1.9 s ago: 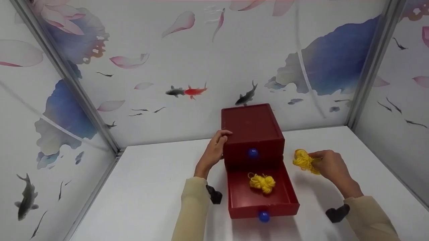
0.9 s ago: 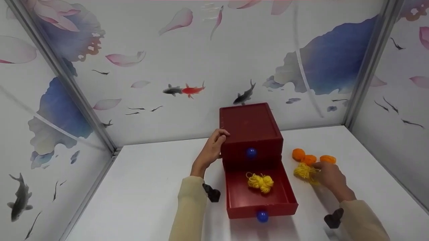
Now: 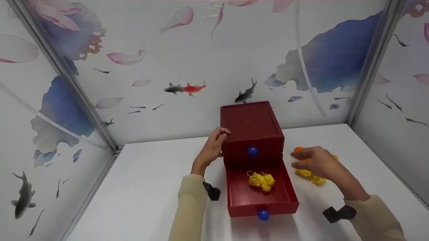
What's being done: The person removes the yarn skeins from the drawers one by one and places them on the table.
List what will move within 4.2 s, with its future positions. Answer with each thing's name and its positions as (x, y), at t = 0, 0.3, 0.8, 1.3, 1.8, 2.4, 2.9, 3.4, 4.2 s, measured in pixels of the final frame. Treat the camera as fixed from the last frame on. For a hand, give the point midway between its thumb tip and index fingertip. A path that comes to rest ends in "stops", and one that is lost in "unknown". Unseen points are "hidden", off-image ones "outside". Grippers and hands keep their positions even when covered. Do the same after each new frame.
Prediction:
yellow yarn skein: (261, 181) (261, 181) (261, 181) (260, 181) (256, 183) (266, 174) (290, 157) (316, 156) (332, 167)
right hand: (292, 161) (280, 161) (266, 172) (263, 183) (262, 187) (269, 175) (293, 159) (319, 156) (336, 169)

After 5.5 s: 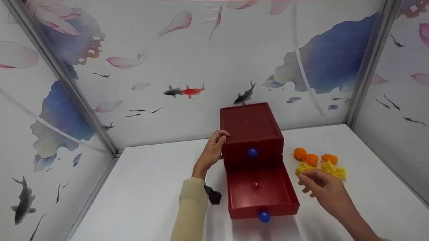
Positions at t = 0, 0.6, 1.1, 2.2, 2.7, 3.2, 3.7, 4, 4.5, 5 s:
red drawer with blue knob: (261, 191) (261, 191) (261, 192) (259, 182) (257, 179) (255, 173) (254, 168) stops
right hand: (300, 174) (273, 218) (266, 222) (263, 201) (260, 197) (258, 186) (256, 176) (255, 174) (260, 178) (256, 182)

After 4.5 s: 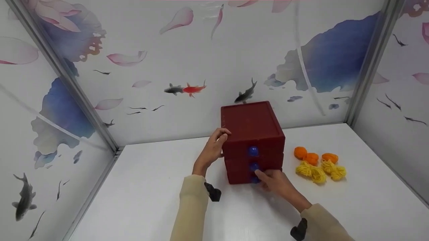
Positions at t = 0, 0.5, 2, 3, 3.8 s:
red drawer with blue knob: (253, 177) (254, 178) (259, 191) (262, 201) (262, 201)
right hand: (260, 177) (256, 180) (260, 209) (269, 230) (254, 200)

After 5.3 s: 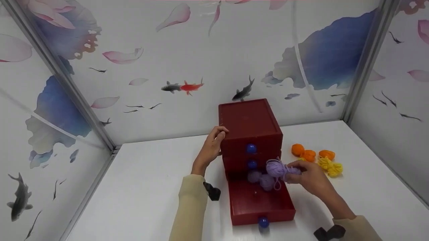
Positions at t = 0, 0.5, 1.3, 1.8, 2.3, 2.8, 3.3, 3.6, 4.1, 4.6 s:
purple yarn skein: (282, 171) (303, 174) (311, 180) (314, 183) stops
purple yarn skein: (261, 179) (261, 179) (261, 179) (261, 179) (261, 179) (259, 178) (258, 177) (260, 182) (262, 184) (288, 175)
right hand: (286, 172) (308, 175) (316, 175) (296, 169) (268, 179) (262, 184) (263, 183) (264, 184) (269, 182) (295, 176)

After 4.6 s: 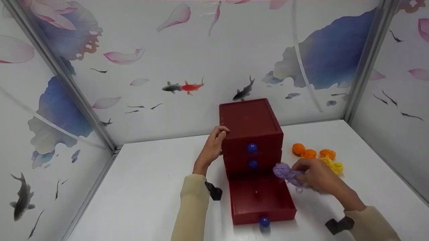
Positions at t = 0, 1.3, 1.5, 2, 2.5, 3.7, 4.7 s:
red drawer with blue knob: (261, 197) (261, 197) (261, 197) (261, 197) (261, 197) (260, 196) (257, 188)
purple yarn skein: (288, 174) (343, 178) (340, 180) stops
right hand: (295, 175) (348, 180) (345, 182) (335, 169) (298, 190) (265, 223) (260, 206)

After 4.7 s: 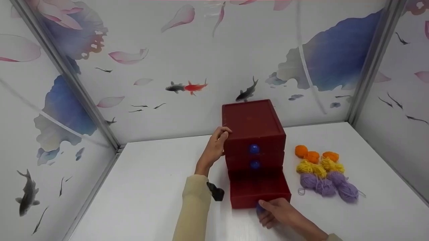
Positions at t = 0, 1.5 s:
red drawer with blue knob: (259, 189) (255, 175)
right hand: (262, 207) (257, 181)

